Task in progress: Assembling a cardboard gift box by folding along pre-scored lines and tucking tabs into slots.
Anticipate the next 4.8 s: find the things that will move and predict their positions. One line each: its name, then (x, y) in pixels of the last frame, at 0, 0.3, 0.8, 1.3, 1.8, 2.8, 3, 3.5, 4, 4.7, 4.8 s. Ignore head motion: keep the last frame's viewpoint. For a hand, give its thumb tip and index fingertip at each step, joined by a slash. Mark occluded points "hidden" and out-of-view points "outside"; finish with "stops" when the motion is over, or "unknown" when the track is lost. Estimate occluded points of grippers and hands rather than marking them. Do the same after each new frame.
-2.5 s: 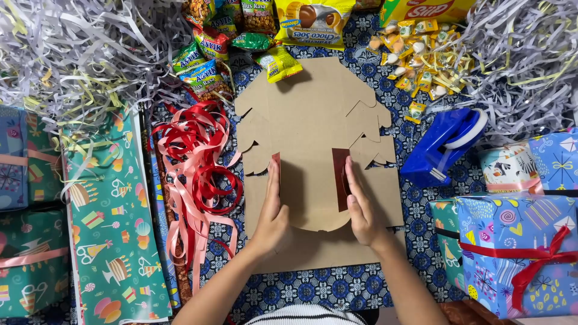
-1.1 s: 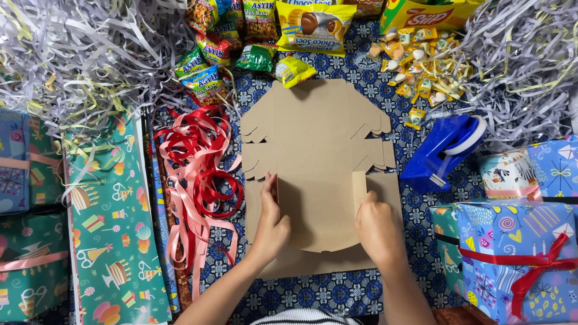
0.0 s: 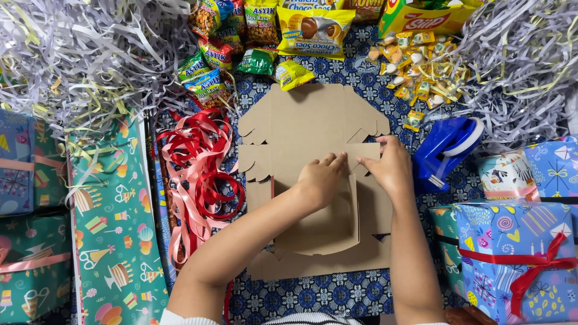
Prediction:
left hand: (326, 185)/(339, 168) (320, 177)/(338, 166) (316, 185)/(337, 171) (320, 190)/(338, 171) (327, 179)/(330, 178) (329, 169)/(340, 160) (330, 170)/(340, 160) (335, 169)/(340, 160) (330, 170)/(340, 158) (261, 162)/(231, 143) (260, 160)/(235, 140)
right hand: (360, 159)/(379, 142) (355, 143)/(357, 137) (363, 155)/(357, 138) (342, 162)/(346, 147) (338, 164)/(335, 161) (367, 177)/(347, 173) (363, 161)/(345, 154) (359, 179)/(349, 171) (359, 178)/(348, 175) (352, 161)/(351, 146) (352, 159)/(351, 142)

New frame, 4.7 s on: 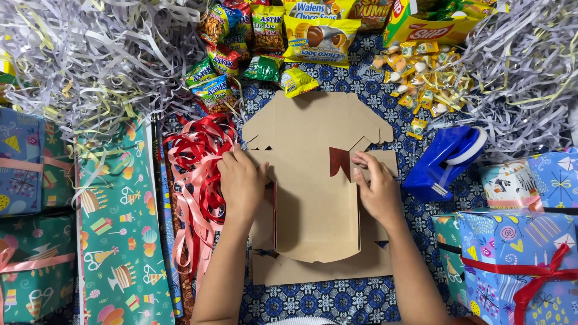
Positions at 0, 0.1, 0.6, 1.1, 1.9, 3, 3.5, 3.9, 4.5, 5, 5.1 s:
left hand: (266, 168)/(236, 148) (264, 166)/(241, 146) (277, 166)/(288, 154) (270, 167)/(284, 147) (280, 165)/(275, 155) (289, 164)/(274, 158) (283, 167)/(274, 158) (282, 168)/(275, 161) (286, 176)/(276, 165) (286, 171)/(284, 145) (283, 171)/(283, 146)
right hand: (356, 169)/(355, 154) (355, 167)/(355, 150) (357, 171)/(345, 159) (364, 173)/(349, 159) (351, 162)/(342, 157) (347, 171)/(341, 169) (348, 180)/(342, 175) (345, 182)/(345, 173) (343, 182)/(345, 168) (353, 165)/(359, 140) (359, 164)/(363, 139)

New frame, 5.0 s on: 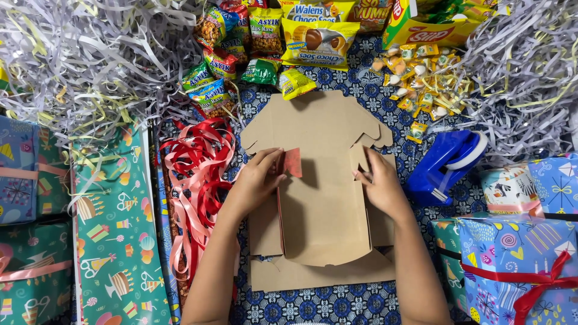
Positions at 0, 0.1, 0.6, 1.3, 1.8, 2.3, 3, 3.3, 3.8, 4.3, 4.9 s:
left hand: (285, 178)/(283, 152) (282, 178)/(282, 153) (283, 185)/(267, 148) (270, 194)/(266, 159) (333, 236)/(329, 201) (331, 235)/(327, 203) (329, 232)/(327, 199) (335, 231)/(328, 199) (333, 230)/(331, 199) (332, 228)/(332, 196) (329, 231)/(323, 204)
right hand: (352, 172)/(359, 146) (358, 170)/(363, 145) (357, 178)/(363, 145) (349, 188)/(356, 152) (355, 185)/(353, 154) (356, 160)/(356, 159) (356, 176)/(353, 154) (357, 181)/(357, 160) (369, 178)/(363, 171) (360, 191)/(356, 183) (361, 194)/(354, 188)

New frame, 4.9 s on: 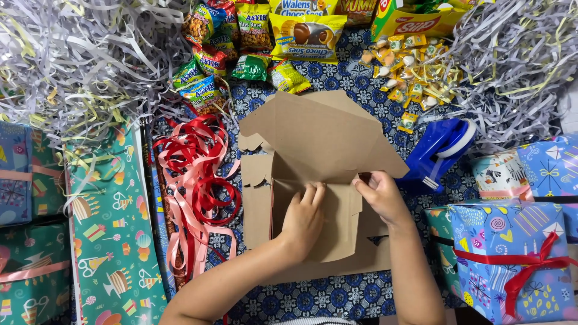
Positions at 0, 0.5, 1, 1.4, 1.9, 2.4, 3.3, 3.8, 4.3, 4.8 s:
brown cardboard gift box with red exterior: (320, 172) (320, 170) (320, 176) (316, 186) (320, 178) (321, 174) (311, 164) (316, 162) (319, 168) (319, 169)
left hand: (323, 221)/(316, 195) (323, 229)/(321, 198) (325, 219)/(330, 188) (331, 219)/(330, 189) (321, 219)/(308, 189) (325, 219)/(305, 189) (319, 229)/(320, 227) (321, 219)/(319, 219) (322, 226)/(319, 223) (325, 227)/(322, 223)
right hand: (352, 184)/(346, 178) (354, 183)/(350, 167) (352, 187)/(352, 167) (343, 187)/(346, 184) (343, 179)/(351, 165) (348, 179)/(356, 156) (359, 175)/(363, 179) (357, 176)/(344, 188) (344, 183)/(339, 196) (336, 193)/(345, 206)

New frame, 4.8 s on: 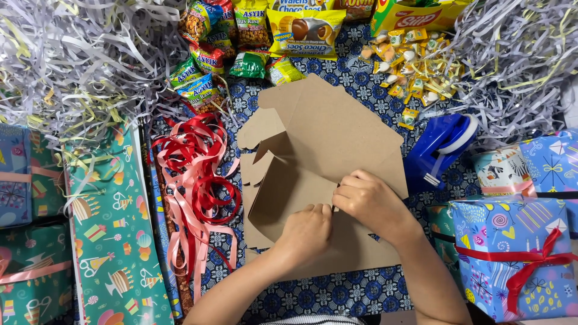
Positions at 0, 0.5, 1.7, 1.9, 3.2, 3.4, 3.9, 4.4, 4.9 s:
brown cardboard gift box with red exterior: (318, 168) (316, 167) (334, 156) (331, 157) (333, 154) (329, 156) (326, 161) (336, 151) (365, 174)
left hand: (325, 226)/(322, 222) (325, 221)/(320, 218) (315, 214)/(317, 210) (311, 214)/(312, 213) (307, 217)/(321, 215) (318, 217)/(330, 215) (263, 171)/(238, 144) (258, 196)/(271, 153) (280, 223)/(296, 172)
right hand: (335, 192)/(344, 205) (334, 193)/(341, 203) (333, 191)/(336, 205) (326, 194)/(329, 207) (386, 211)/(412, 214) (373, 200)/(404, 180) (378, 170)/(395, 158) (378, 150)/(434, 115) (309, 143)/(286, 142)

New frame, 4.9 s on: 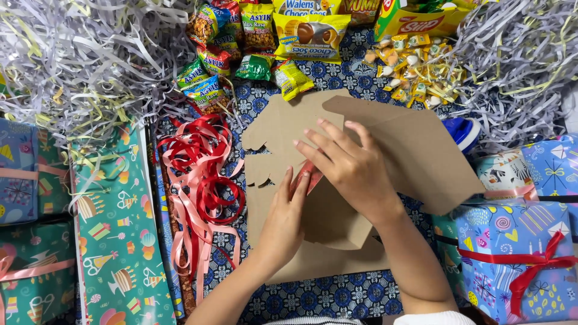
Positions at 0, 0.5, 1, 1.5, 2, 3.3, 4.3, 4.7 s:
brown cardboard gift box with red exterior: (372, 174) (368, 178) (368, 186) (370, 195) (361, 209) (333, 182) (327, 181) (326, 182)
left hand: (286, 223)/(303, 172) (298, 222)/(304, 189) (294, 224)/(298, 193) (292, 219)/(299, 194) (294, 219)/(300, 197) (297, 184)/(293, 152) (281, 184)/(297, 160) (282, 182)/(295, 168)
right hand: (318, 143)/(296, 142) (316, 171)/(319, 181) (322, 169)/(321, 187) (321, 167)/(319, 179) (321, 177)/(295, 180) (358, 170)/(364, 146) (325, 232)/(345, 211) (343, 232)/(320, 233)

